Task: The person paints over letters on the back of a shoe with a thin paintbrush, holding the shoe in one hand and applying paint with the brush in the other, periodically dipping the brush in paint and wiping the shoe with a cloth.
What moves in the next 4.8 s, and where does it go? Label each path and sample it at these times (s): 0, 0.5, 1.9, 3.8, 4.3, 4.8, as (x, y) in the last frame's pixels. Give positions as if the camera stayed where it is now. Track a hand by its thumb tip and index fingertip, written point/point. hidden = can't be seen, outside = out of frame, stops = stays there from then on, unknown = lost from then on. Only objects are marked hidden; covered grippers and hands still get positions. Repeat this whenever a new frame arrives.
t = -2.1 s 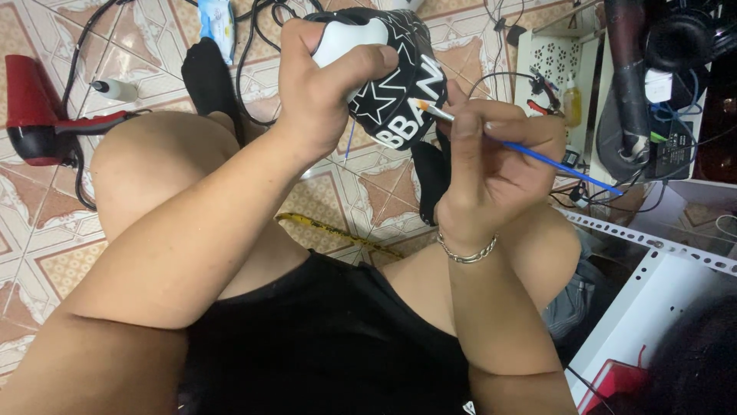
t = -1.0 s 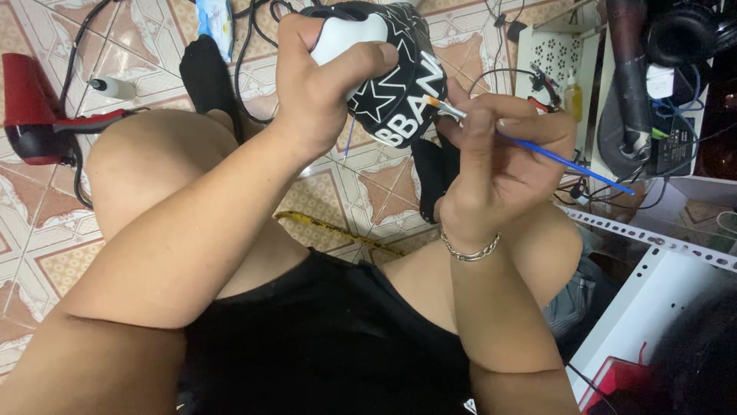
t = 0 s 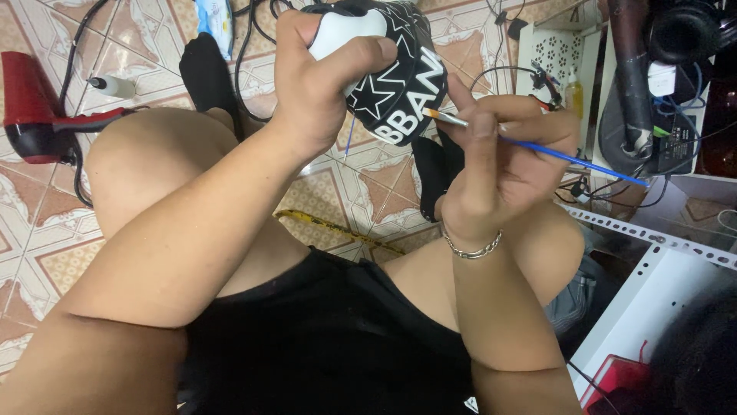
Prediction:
black star-patterned shoe with white sole: (380, 69) (384, 67) (415, 55) hidden (365, 105) (421, 102)
thin blue-handled paintbrush: (534, 146) (536, 148) (709, 203) outside outside outside
left hand: (379, 52)/(379, 55) (383, 51)/(380, 52) (426, 49)/(418, 44) unknown
right hand: (487, 111)/(507, 127) (483, 116)/(510, 133) (705, 164)/(717, 180) outside outside outside

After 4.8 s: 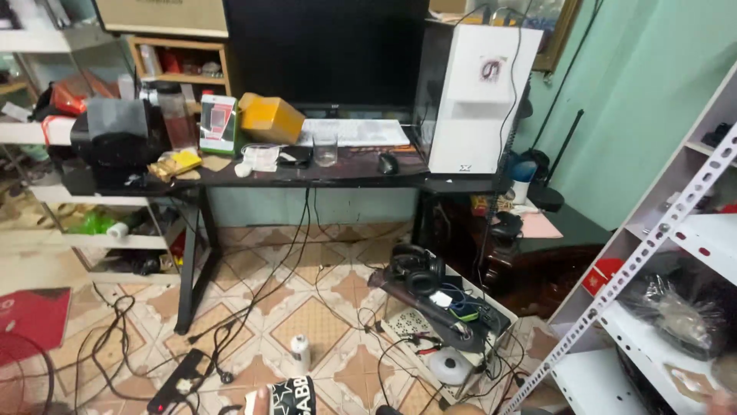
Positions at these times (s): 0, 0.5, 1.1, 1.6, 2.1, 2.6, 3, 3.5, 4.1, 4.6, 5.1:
black star-patterned shoe with white sole: (286, 400) (257, 406) (254, 402) (249, 398) stops
thin blue-handled paintbrush: (564, 388) (380, 334) (325, 353) (323, 350) (320, 350) (321, 349) stops
left hand: (247, 362)/(250, 365) (220, 385)/(239, 396) (223, 388)/(245, 389) (227, 385)/(243, 388) (226, 383)/(245, 387) (226, 383)/(246, 388) (227, 382)/(246, 387) (230, 382)/(247, 390) (228, 382)/(245, 381) stops
right hand: (702, 382)/(700, 384) (354, 337)/(366, 333) (302, 356)/(314, 350) (299, 354)/(315, 347) (295, 356)/(311, 349) (296, 356)/(313, 353) (295, 355)/(312, 351) (300, 351)/(316, 344) (300, 351)/(317, 349) (304, 349)/(319, 346) (301, 355)/(317, 348)

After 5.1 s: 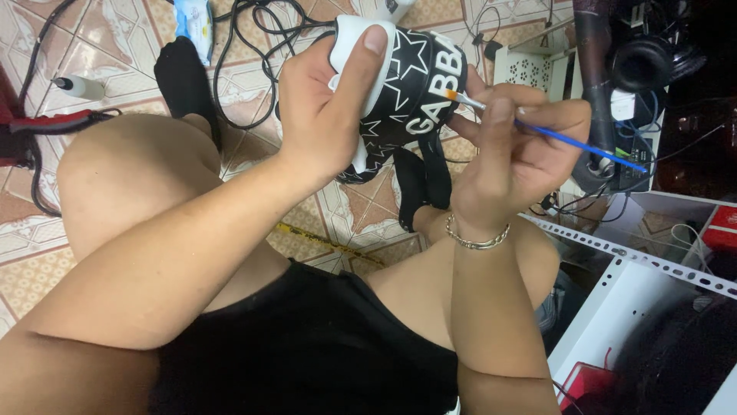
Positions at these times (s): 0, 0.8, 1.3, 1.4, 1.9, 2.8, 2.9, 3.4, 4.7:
thin blue-handled paintbrush: (546, 131) (546, 132) (542, 129) (537, 130) (546, 132) (551, 132) (551, 133) (549, 133) (565, 134)
left hand: (374, 40)/(388, 64) (370, 38)/(386, 66) (367, 39)/(382, 71) (366, 37)/(384, 66) (365, 37)/(381, 69) (364, 35)/(376, 73) (365, 36)/(376, 75) (364, 39)/(377, 71) (372, 43)/(385, 74)
right hand: (501, 102)/(528, 112) (500, 98)/(528, 108) (500, 98)/(526, 108) (494, 97)/(518, 116) (500, 99)/(527, 109) (509, 98)/(538, 110) (503, 100)/(534, 110) (512, 103)/(533, 119) (531, 101)/(547, 116)

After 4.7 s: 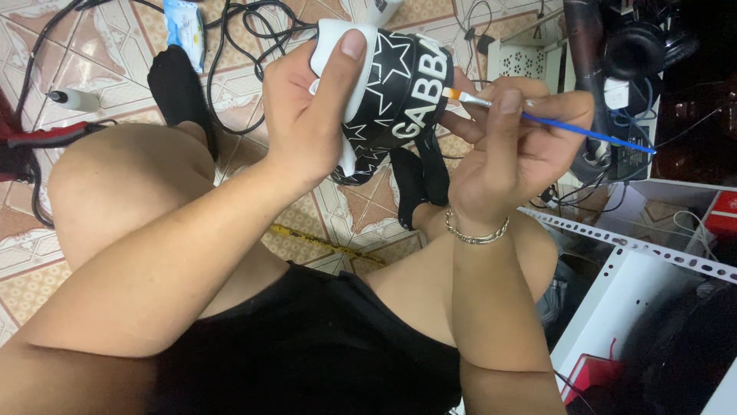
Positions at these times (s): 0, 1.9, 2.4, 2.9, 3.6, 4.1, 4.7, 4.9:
black star-patterned shoe with white sole: (372, 92) hidden (370, 121) (401, 147) (396, 128) (396, 120) stops
thin blue-handled paintbrush: (549, 122) outside outside (685, 373) (537, 138) (547, 141) stops
right hand: (514, 92)/(531, 105) outside outside (736, 392)/(723, 399) (514, 119)/(524, 125) (510, 122)/(527, 128) (506, 117)/(521, 129) (512, 113)/(530, 123)

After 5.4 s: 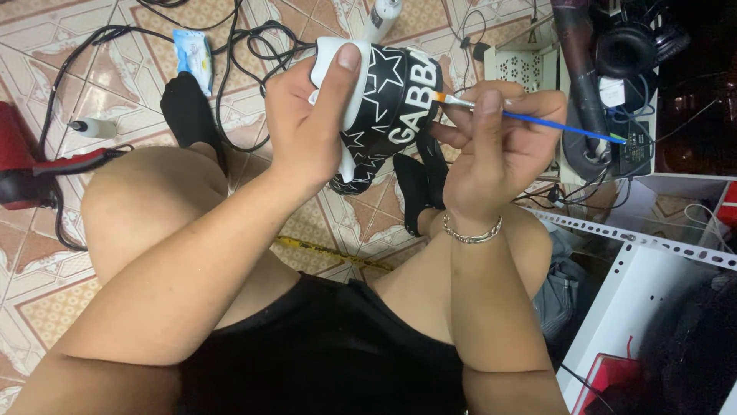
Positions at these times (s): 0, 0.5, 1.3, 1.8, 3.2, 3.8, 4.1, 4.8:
black star-patterned shoe with white sole: (372, 107) (374, 106) (383, 105) (412, 103) (306, 74) (347, 113) (335, 117) (333, 106)
thin blue-handled paintbrush: (530, 119) (532, 123) (541, 121) (663, 241) outside (664, 203) (483, 107) (452, 85)
left hand: (349, 55)/(366, 85) (351, 54)/(367, 86) (359, 53)/(371, 77) (419, 113)/(407, 90) (264, 86)/(263, 76) (314, 47)/(339, 55) (295, 37)/(329, 50) (293, 31)/(329, 46)
right hand: (496, 96)/(512, 107) (500, 102)/(514, 112) (507, 101)/(526, 106) (653, 194)/(661, 205) (736, 404)/outside (643, 169)/(649, 187) (459, 84)/(477, 93) (410, 66)/(432, 77)

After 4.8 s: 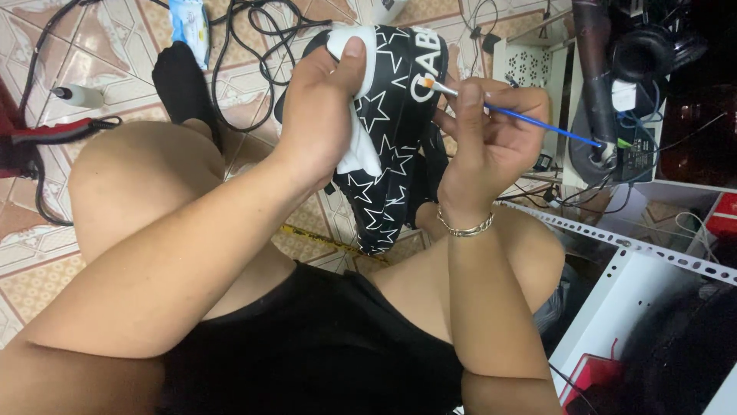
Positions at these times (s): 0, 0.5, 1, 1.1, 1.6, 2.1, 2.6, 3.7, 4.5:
thin blue-handled paintbrush: (512, 114) (512, 116) (515, 114) (514, 115) (513, 117) (514, 119) (517, 120) (525, 125) (534, 123)
left hand: (354, 41)/(386, 59) (357, 42)/(388, 62) (358, 43)/(385, 65) (358, 42)/(388, 63) (355, 43)/(388, 63) (354, 41)/(387, 65) (355, 39)/(392, 65) (358, 35)/(411, 55) (364, 43)/(409, 62)
right hand: (472, 91)/(490, 103) (471, 92)/(488, 105) (474, 91)/(491, 101) (473, 91)/(491, 101) (471, 93)/(487, 108) (470, 95)/(489, 110) (473, 98)/(495, 110) (480, 101)/(500, 113) (495, 98)/(515, 108)

